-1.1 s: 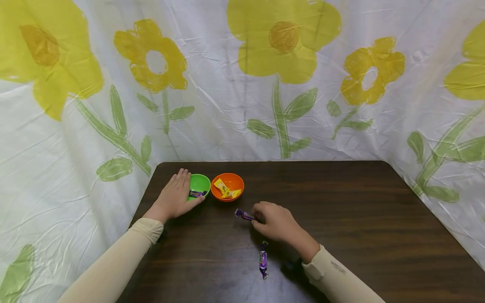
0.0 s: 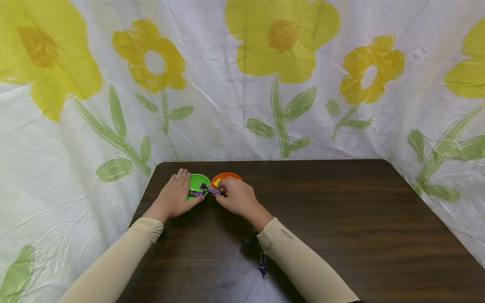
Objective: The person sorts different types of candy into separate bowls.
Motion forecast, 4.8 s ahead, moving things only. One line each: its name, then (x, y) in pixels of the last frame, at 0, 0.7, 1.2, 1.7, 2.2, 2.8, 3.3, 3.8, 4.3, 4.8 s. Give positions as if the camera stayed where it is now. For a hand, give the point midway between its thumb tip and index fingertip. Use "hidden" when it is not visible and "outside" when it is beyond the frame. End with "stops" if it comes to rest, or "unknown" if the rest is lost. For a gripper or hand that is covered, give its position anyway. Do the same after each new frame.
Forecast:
purple wrapped candy: (214, 190) (207, 187) (197, 193) stops
purple wrapped candy: (263, 261) (263, 261) (263, 261) (263, 261) (263, 261) (263, 261) (262, 259) (261, 261) (256, 256) (248, 246)
right hand: (214, 195) (210, 187) (207, 186) (217, 207) (238, 238) (253, 248) (259, 252) (259, 256) (257, 253) (250, 245)

